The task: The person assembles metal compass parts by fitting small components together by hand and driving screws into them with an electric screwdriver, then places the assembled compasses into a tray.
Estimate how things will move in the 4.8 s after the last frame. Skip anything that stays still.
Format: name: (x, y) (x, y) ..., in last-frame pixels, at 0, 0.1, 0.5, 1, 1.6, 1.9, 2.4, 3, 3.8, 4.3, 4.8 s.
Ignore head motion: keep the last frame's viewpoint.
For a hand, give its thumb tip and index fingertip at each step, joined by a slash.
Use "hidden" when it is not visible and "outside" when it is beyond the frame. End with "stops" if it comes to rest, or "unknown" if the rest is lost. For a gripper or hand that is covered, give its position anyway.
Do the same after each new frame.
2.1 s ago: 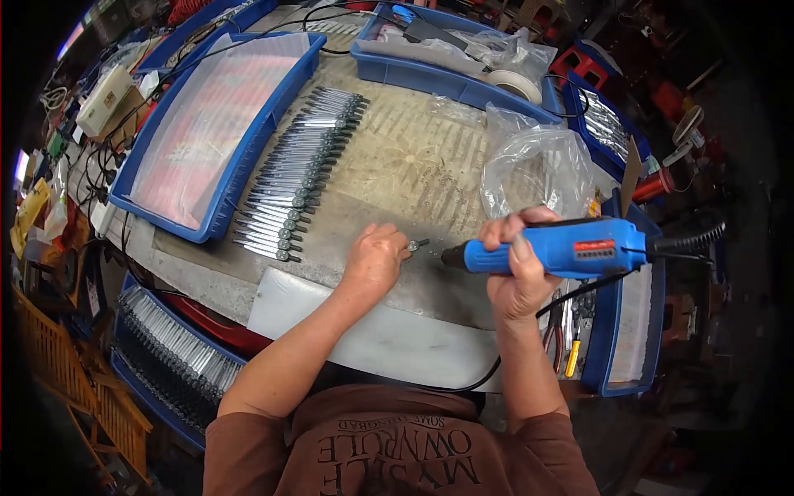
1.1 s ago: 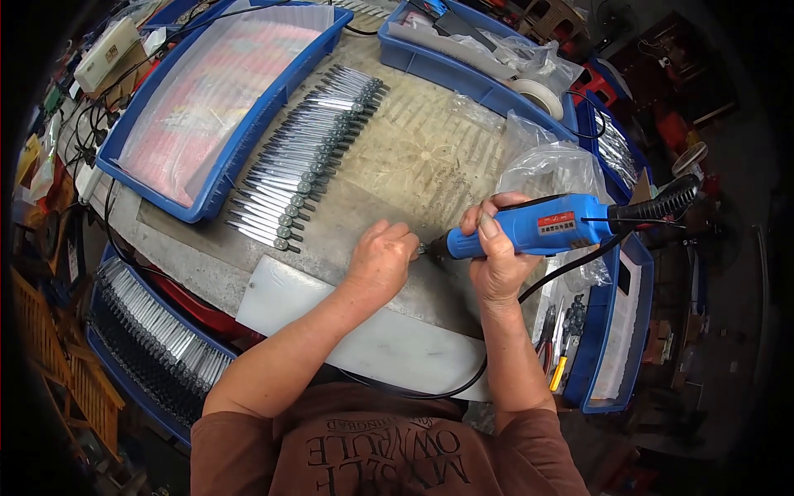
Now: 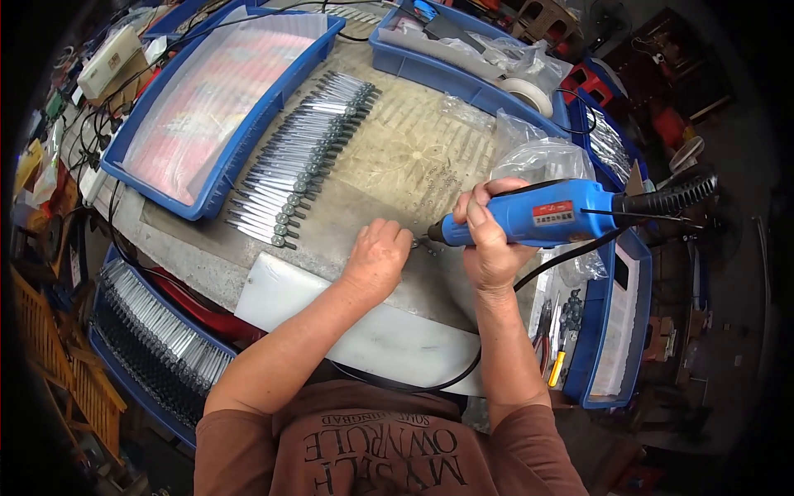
blue electric screwdriver: (524, 216) (531, 220) (553, 236) (551, 236) (550, 238) (552, 239) (551, 237) (551, 235) (525, 214) (498, 176) (549, 228)
left hand: (396, 252)/(403, 246) (396, 248)/(401, 241) (408, 246)/(408, 242) (411, 247)/(409, 240) (408, 249)/(409, 235) (408, 249)/(409, 235) (403, 240)/(407, 229) (410, 244)/(413, 234) unknown
right hand: (464, 208)/(489, 183) (477, 207)/(503, 183) (515, 221)/(534, 199) (515, 223)/(534, 202) (514, 225)/(529, 206) (510, 225)/(531, 209) (510, 223)/(528, 207) (512, 223)/(526, 204) (490, 201)/(502, 185) (450, 180)/(464, 171) (500, 210)/(528, 190)

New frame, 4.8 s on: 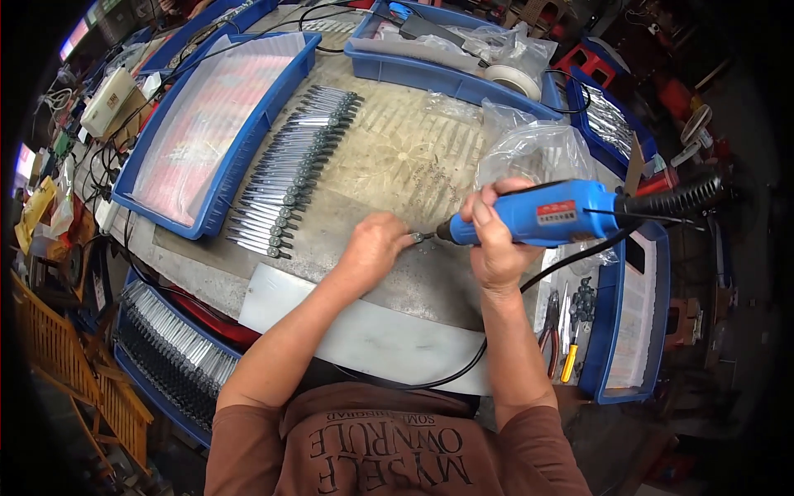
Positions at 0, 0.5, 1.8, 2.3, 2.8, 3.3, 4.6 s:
blue electric screwdriver: (528, 216) (556, 248) (525, 218) (474, 216) (462, 221) (462, 239) (462, 239)
metal drawing compass: (411, 238) (394, 242) (396, 235) (380, 251) (371, 275) (399, 304) (406, 300)
left hand: (407, 238)/(407, 229) (376, 227)/(373, 220) (383, 252)/(385, 248) (368, 277)/(377, 261) (364, 293)/(373, 276) (394, 321)/(406, 302) (398, 320)/(401, 308)
right hand: (475, 202)/(504, 179) (524, 234)/(548, 210) (493, 226)/(497, 214) (464, 238)/(483, 206) (459, 230)/(473, 213) (404, 264)/(406, 266) (408, 267)/(412, 271)

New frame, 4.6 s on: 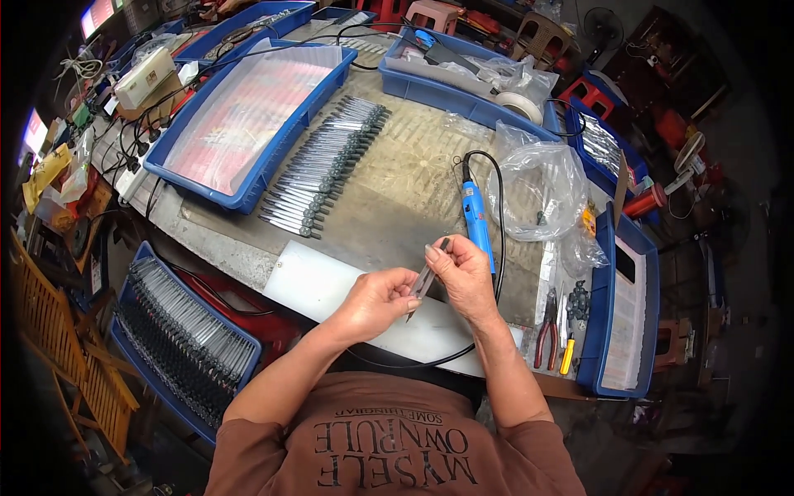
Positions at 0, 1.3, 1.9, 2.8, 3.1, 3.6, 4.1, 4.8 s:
left hand: (416, 301)/(419, 290) (401, 279)/(412, 284) (409, 303)/(411, 294) (409, 304)/(412, 302) (407, 301)/(419, 298) (414, 295)/(421, 300) (413, 295)/(420, 296) (408, 289)/(400, 304)

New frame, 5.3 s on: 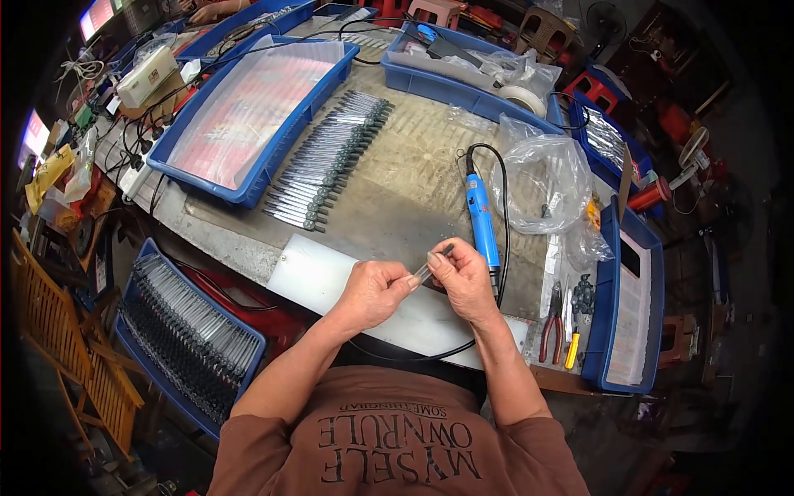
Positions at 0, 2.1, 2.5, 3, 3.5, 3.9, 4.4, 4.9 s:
metal drawing compass: (423, 272) (421, 318) (430, 301) (425, 309) (419, 324) (412, 315) (410, 301) (407, 292)
left hand: (418, 278)/(404, 291) (409, 320)/(406, 318) (420, 307)/(418, 304) (411, 311)/(405, 310) (413, 322)/(401, 321) (408, 308)/(394, 309) (406, 292)/(393, 297) (400, 284)/(389, 286)
right hand: (429, 255)/(431, 260) (434, 323)/(438, 314) (436, 303)/(435, 303) (439, 315)/(437, 309) (433, 322)/(439, 319) (425, 312)/(432, 311) (422, 295)/(430, 295) (418, 286)/(429, 290)

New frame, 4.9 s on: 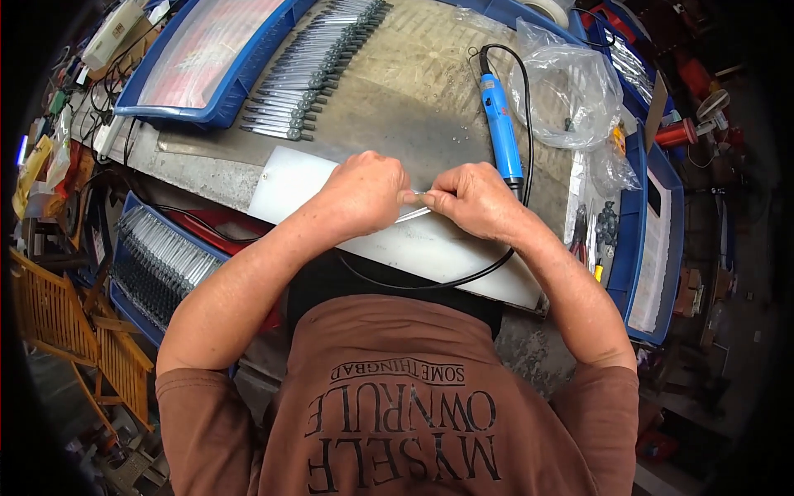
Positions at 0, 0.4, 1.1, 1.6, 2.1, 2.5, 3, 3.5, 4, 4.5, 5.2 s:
metal drawing compass: (416, 206) (421, 198) (429, 204) (428, 204) (430, 195) (428, 199) (422, 217) (422, 206) (421, 220) (417, 233) (416, 233)
left hand: (407, 197)/(394, 199) (417, 188)/(400, 187) (424, 204)/(431, 204) (426, 208)/(431, 207) (433, 197)/(431, 205) (430, 194)/(429, 203) (424, 187)/(428, 211) (400, 183)/(414, 170) (413, 213)/(403, 207) (408, 224)/(399, 223) (410, 226)/(398, 229)
right hand: (429, 199)/(442, 204) (437, 190)/(450, 193) (458, 183)/(457, 184) (455, 184)/(449, 181) (460, 171)/(454, 150) (455, 218)/(444, 201) (441, 226)/(430, 211) (440, 212)/(442, 203) (432, 223)/(435, 213) (428, 230)/(429, 222) (429, 229)/(429, 223)

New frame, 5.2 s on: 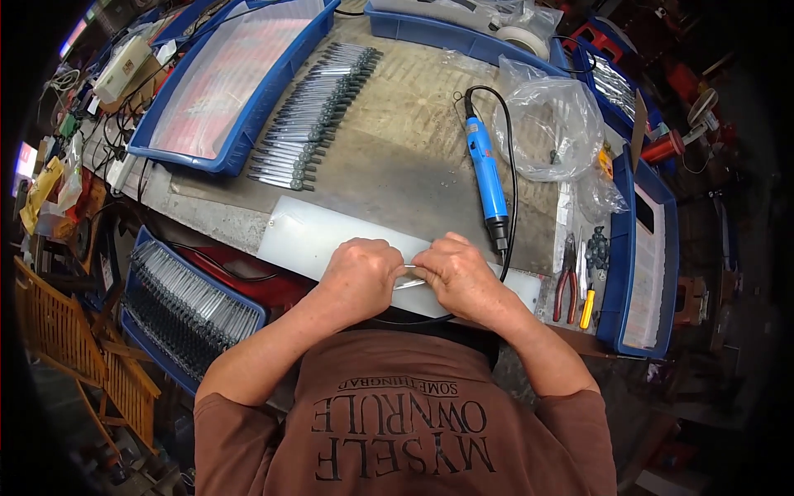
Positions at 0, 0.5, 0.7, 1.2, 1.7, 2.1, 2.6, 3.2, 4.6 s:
metal drawing compass: (408, 275) (413, 263) (417, 261) (412, 264) (406, 271) (403, 277) (397, 281) (396, 289) (403, 281)
left hand: (402, 270)/(392, 272) (389, 266)/(385, 260) (394, 267)/(397, 253) (395, 278)/(398, 261) (386, 281)/(399, 264) (387, 294)/(394, 276) (387, 278)/(399, 279) (387, 288)/(400, 287) (391, 295)/(402, 290)
right hand: (420, 272)/(420, 266) (444, 264)/(440, 248) (445, 262)/(442, 249) (442, 266)/(434, 253) (442, 266)/(434, 250) (441, 267)/(431, 254) (439, 264)/(429, 251) (434, 270)/(424, 255) (433, 268)/(420, 250)

